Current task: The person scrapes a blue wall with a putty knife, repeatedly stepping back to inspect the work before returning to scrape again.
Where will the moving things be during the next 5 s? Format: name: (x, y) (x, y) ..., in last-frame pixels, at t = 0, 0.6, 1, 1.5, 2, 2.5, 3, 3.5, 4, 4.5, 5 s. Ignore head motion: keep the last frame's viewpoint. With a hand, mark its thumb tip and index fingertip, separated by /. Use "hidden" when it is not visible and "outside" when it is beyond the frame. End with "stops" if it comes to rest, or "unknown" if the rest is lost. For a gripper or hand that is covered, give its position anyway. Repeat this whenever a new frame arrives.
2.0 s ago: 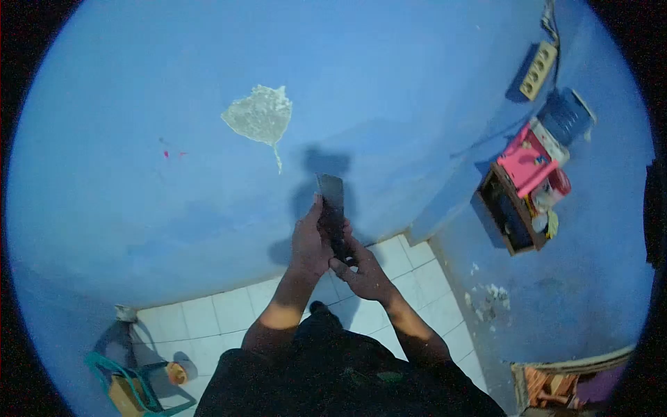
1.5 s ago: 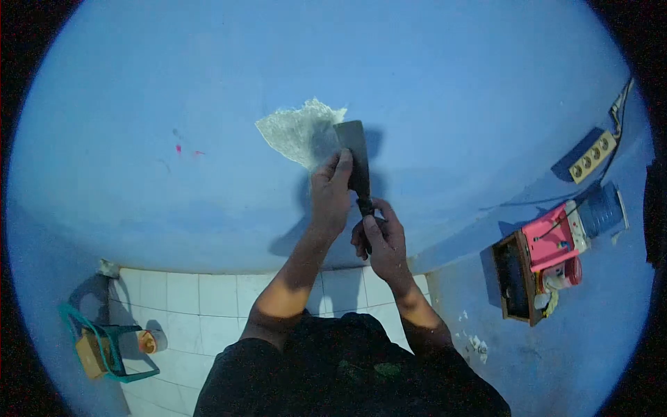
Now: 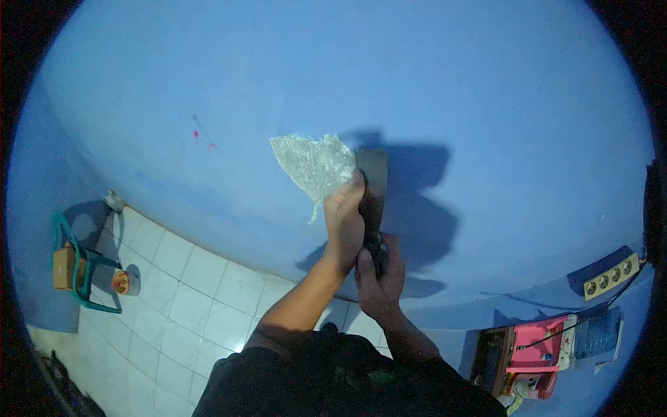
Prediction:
metal putty knife with black handle: (372, 208) (356, 204) (353, 199) (347, 202) (336, 208) (336, 209) (329, 205) (328, 203) (327, 203) (326, 202) (321, 207)
left hand: (359, 178)/(371, 203) (333, 159)/(355, 169) (336, 159)/(355, 177) (331, 163)/(347, 173) (323, 161)/(342, 178) (324, 163)/(344, 179) (319, 162)/(334, 181) (318, 156)/(330, 178) (316, 157)/(326, 185) (314, 154)/(324, 185) (311, 157)/(320, 188)
right hand: (366, 251)/(368, 240) (353, 248)/(354, 232) (349, 245)/(353, 230) (336, 247)/(342, 234) (332, 246)/(332, 241) (330, 247)/(330, 242) (322, 243)/(322, 240) (318, 240)/(319, 240) (316, 240)/(317, 238) (312, 239)/(315, 234) (307, 241)/(310, 237)

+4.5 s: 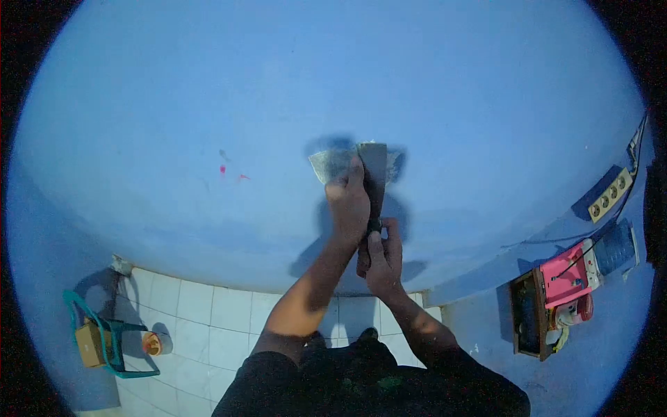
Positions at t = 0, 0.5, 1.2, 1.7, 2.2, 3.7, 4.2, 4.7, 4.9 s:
metal putty knife with black handle: (375, 199) (371, 205) (371, 200) (370, 201) (362, 202) (370, 323) (375, 373) outside outside
left hand: (355, 160)/(367, 185) (352, 163)/(364, 189) (351, 164)/(359, 186) (349, 160)/(355, 187) (341, 160)/(347, 187) (283, 340)/(286, 343) outside/(262, 415) (245, 401)/(244, 401) (219, 400)/(219, 399)
right hand: (373, 233)/(369, 230) (369, 237)/(366, 234) (372, 230)/(368, 232) (368, 232)/(363, 234) (361, 233)/(358, 237) (376, 335)/(374, 331) outside outside (349, 416)/outside

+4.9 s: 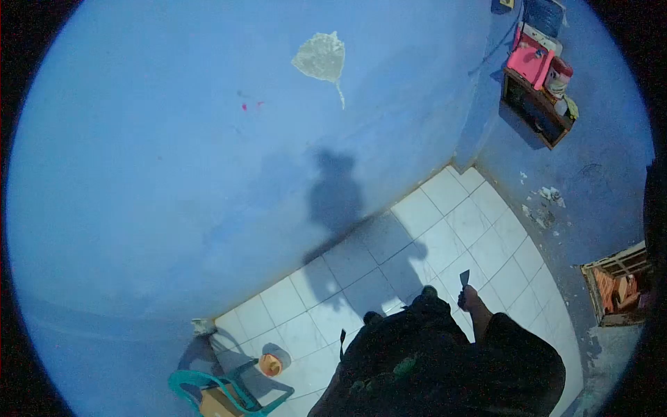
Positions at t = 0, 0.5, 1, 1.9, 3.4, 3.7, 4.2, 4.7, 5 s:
metal putty knife with black handle: (465, 286) (427, 243) (366, 111) (347, 97) (352, 97) (353, 95) (355, 88) (363, 108) (352, 111)
left hand: (352, 346)/(351, 350) (336, 321)/(331, 318) (360, 119)/(360, 108) (371, 105)/(355, 97) (379, 99)/(363, 93) (380, 98)/(362, 94) (382, 94)/(363, 87) (361, 80)/(357, 85) (352, 96)/(352, 109)
right hand: (465, 282)/(463, 290) (429, 248)/(426, 257) (371, 123)/(367, 130) (345, 104)/(340, 112) (344, 111)/(341, 119) (346, 108)/(344, 119) (344, 104)/(343, 111) (362, 115)/(356, 124) (354, 125)/(352, 137)

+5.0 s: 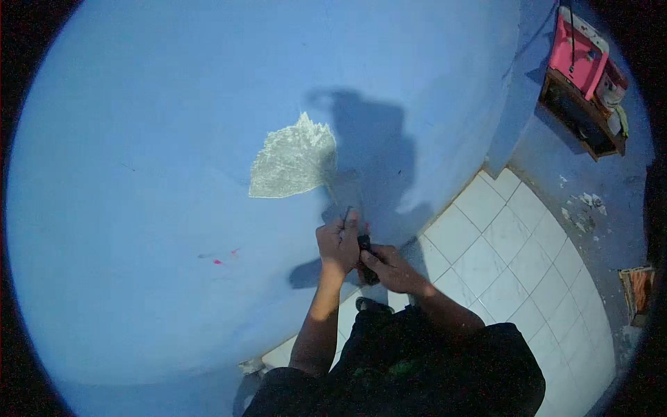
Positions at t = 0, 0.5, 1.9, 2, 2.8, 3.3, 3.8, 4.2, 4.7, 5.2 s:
metal putty knife with black handle: (360, 226) (347, 219) (354, 212) (353, 218) (360, 210) (360, 201) (355, 207) (357, 198) (355, 201) (355, 207)
left hand: (355, 211)/(359, 224) (346, 196)/(348, 213) (346, 185)/(348, 202) (346, 188)/(348, 204) (347, 179)/(352, 199) (347, 172)/(353, 193) (344, 171)/(350, 194) (342, 167)/(349, 194) (338, 165)/(346, 186) (336, 164)/(346, 186)
right hand: (366, 248)/(366, 261) (344, 179)/(343, 195) (348, 165)/(342, 180) (346, 164)/(340, 178) (347, 156)/(346, 174) (345, 151)/(344, 168) (344, 149)/(342, 166) (342, 151)/(341, 168) (342, 145)/(342, 162) (340, 143)/(339, 161)

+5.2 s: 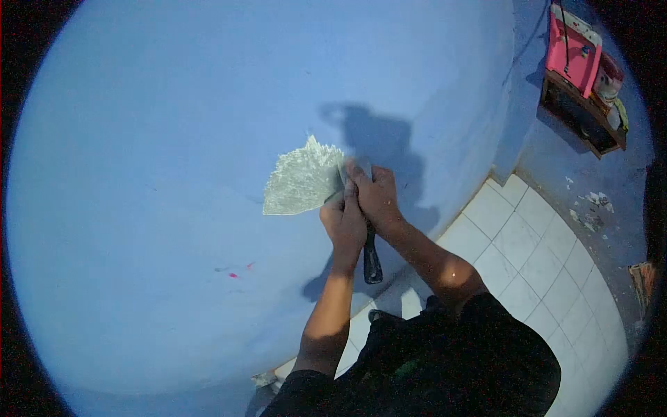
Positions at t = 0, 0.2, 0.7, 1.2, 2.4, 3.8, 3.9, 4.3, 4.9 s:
metal putty knife with black handle: (367, 219) (368, 218) (374, 207) (369, 207) (365, 213) (367, 206) (365, 213) stops
left hand: (347, 178)/(358, 199) (350, 172)/(359, 196) (353, 169)/(365, 189) (348, 166)/(360, 188) (346, 165)/(357, 184) (346, 163)/(353, 191) (343, 165)/(349, 192) (334, 168)/(346, 191) (336, 168)/(346, 194)

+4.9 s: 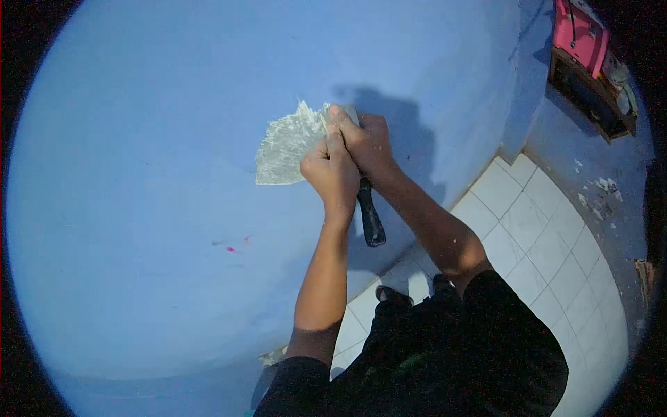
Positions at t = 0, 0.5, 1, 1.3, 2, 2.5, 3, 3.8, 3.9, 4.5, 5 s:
metal putty knife with black handle: (361, 177) (356, 177) (355, 180) (348, 176) (369, 168) (370, 175) (367, 182) (403, 299) (433, 294) (521, 345) (547, 282)
left hand: (331, 132)/(343, 159) (326, 130)/(336, 157) (323, 129)/(338, 156) (316, 123)/(331, 150) (342, 121)/(354, 143) (337, 127)/(355, 143) (334, 129)/(351, 156) (380, 288)/(385, 294) (380, 302)/(382, 301) (416, 372)/(412, 373) outside
right hand: (337, 113)/(340, 135) (334, 111)/(337, 135) (330, 113)/(338, 138) (324, 105)/(327, 126) (346, 106)/(352, 128) (341, 107)/(350, 132) (337, 112)/(346, 132) (408, 314)/(414, 316) (434, 308)/(441, 307) (513, 352)/(515, 354) (542, 292)/(542, 295)

